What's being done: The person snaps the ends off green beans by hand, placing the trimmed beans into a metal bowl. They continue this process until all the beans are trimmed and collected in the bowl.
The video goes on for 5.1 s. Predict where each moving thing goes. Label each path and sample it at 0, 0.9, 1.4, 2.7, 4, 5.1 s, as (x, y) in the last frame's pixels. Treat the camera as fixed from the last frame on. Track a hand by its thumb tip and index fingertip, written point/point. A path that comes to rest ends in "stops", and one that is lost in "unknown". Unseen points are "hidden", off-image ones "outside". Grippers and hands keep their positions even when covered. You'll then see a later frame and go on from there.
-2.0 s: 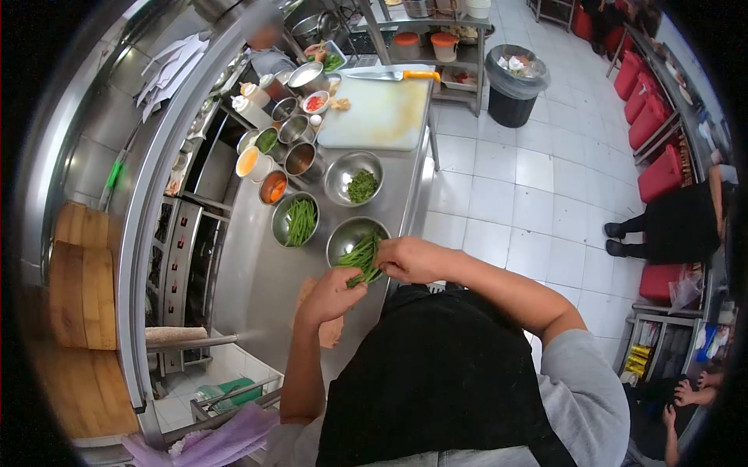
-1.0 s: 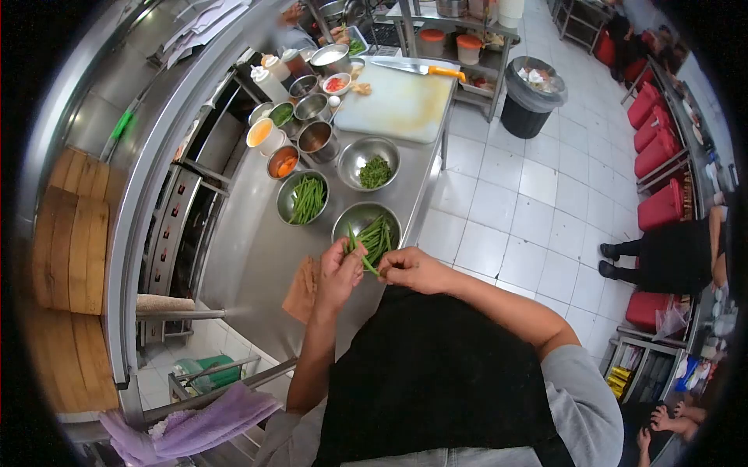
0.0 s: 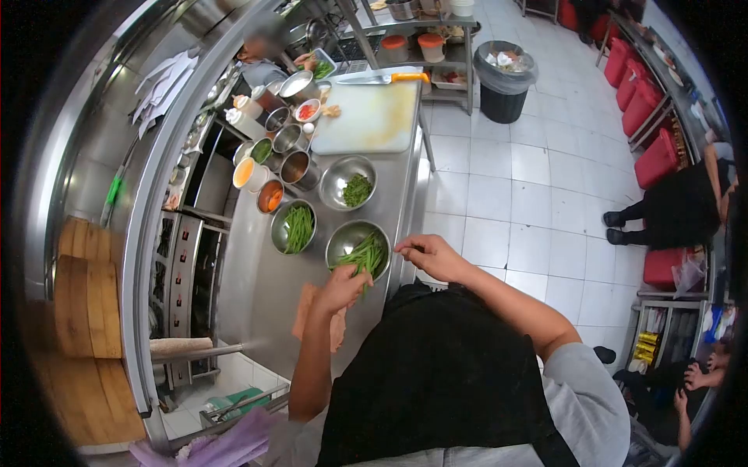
small bunch of green beans: (359, 274) (368, 273) (363, 245) (344, 239) (367, 275) (373, 275)
left hand: (366, 275)/(367, 281) (380, 269)/(373, 273) (366, 244)/(370, 250) (350, 243)/(349, 248) (379, 285)/(374, 290) (380, 276)/(384, 287)
right hand: (404, 253)/(397, 252) (413, 233)/(403, 238) (394, 271)/(391, 280) (390, 239)/(389, 252) (379, 265)/(385, 259) (392, 255)/(391, 255)

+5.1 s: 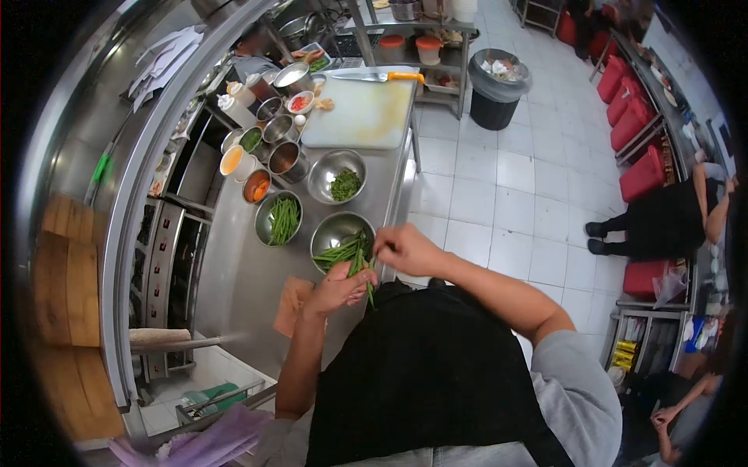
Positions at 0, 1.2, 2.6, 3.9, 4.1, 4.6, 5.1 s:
small bunch of green beans: (361, 270) (345, 256) hidden hidden hidden hidden hidden
green bean: hidden hidden hidden (484, 247) (514, 255) (548, 296) (527, 198)
left hand: (368, 271)/(372, 283) (343, 250)/(355, 256) (337, 249)/(336, 244) (480, 246)/(479, 246) (509, 251)/(506, 250) (547, 293)/(542, 292) (525, 180)/(533, 182)
right hand: (381, 251)/(380, 250) (376, 275)/(376, 284) (405, 241)/(402, 235) (501, 248)/(491, 250) (523, 264)/(512, 260) (569, 311)/(563, 308) (600, 282)/(584, 275)

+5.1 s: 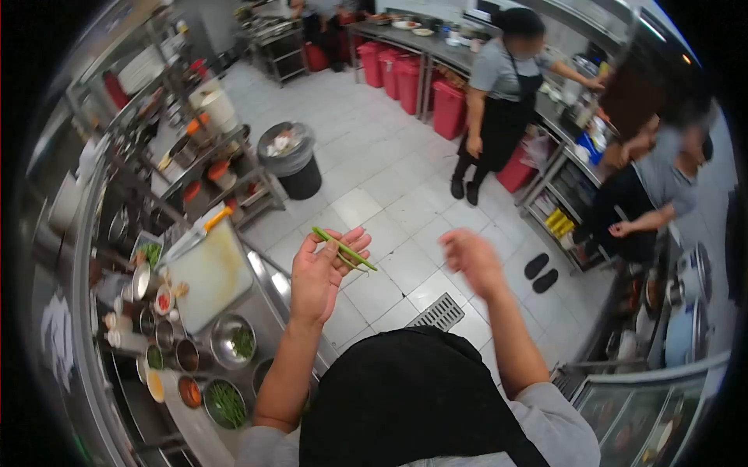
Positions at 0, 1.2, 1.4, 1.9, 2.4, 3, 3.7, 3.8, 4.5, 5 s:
green bean: (345, 249) (278, 386) (270, 394) hidden hidden hidden hidden hidden hidden hidden
left hand: (331, 239)/(339, 233) (271, 392)/(268, 384) (267, 401)/(263, 393) (244, 400)/(241, 398) (278, 400)/(278, 399) (280, 391)/(276, 387) (279, 387)/(287, 381) (260, 391)/(265, 386) (272, 392)/(269, 386) (269, 393)/(266, 388)
right hand: (459, 233)/(444, 242) (299, 380)/(305, 389) (293, 354)/(293, 364) (192, 319)/(188, 314) (307, 351)/(303, 350) (287, 375)/(280, 376) (291, 324)/(290, 332) (292, 333)/(289, 341) (284, 369)/(289, 375) (290, 383)/(294, 395)

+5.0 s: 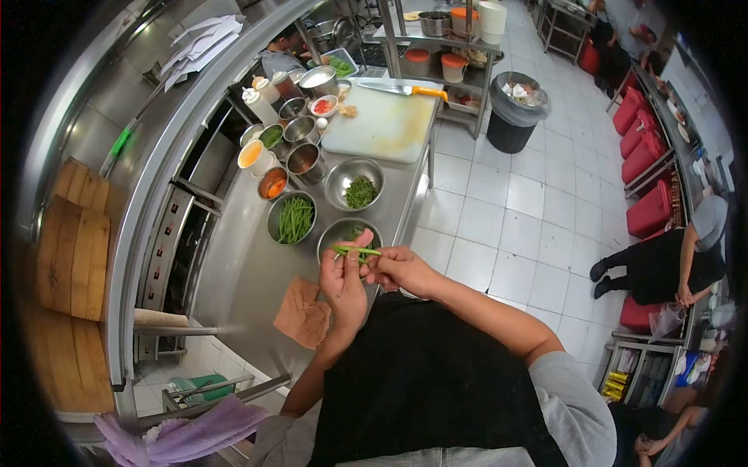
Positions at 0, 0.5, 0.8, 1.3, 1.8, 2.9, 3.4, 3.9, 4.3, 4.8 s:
steel bowl of green beans: (349, 248) (349, 248) (349, 248) (350, 251) (357, 273) (350, 278) stops
green bean: (358, 250) (279, 217) hidden hidden hidden hidden hidden hidden hidden hidden
small bunch of green beans: hidden hidden hidden hidden hidden (350, 271) (356, 278) (350, 250) (325, 259) (349, 275)
left hand: (352, 251)/(353, 245) (279, 214)/(282, 209) (322, 232)/(320, 232) (358, 259)/(351, 261) (361, 273)/(355, 274) (349, 276)/(354, 279) (358, 267)/(365, 271) (340, 245)/(348, 243) (316, 246)/(323, 246) (358, 283)/(350, 280)
right hand: (374, 261)/(365, 273) (387, 229)/(376, 234) (356, 132)/(344, 133) (399, 228)/(401, 232) (427, 267)/(421, 269) (369, 275)/(359, 265) (392, 225)/(386, 227) (383, 263)/(374, 269) (400, 247)/(393, 253) (399, 276)/(393, 279)

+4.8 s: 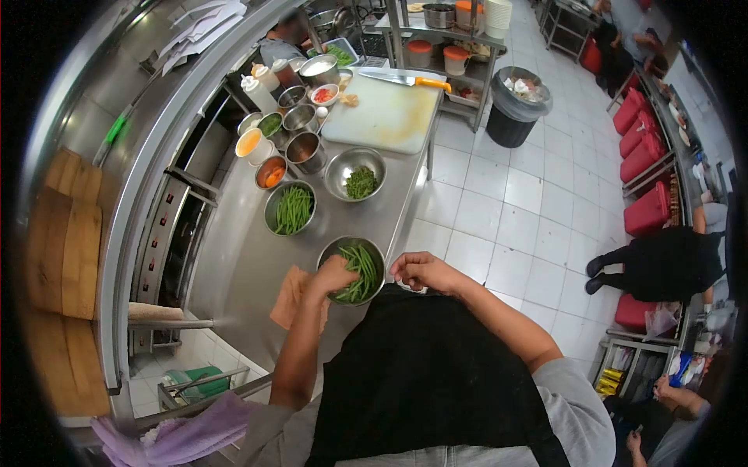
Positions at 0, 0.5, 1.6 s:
small bunch of green beans: (348, 267) (340, 270) (350, 252)
left hand: (358, 275)/(349, 272) (347, 279)/(346, 281) (352, 245)/(354, 253)
right hand: (401, 269)/(395, 272) (369, 267)/(362, 264) (375, 261)/(371, 270)

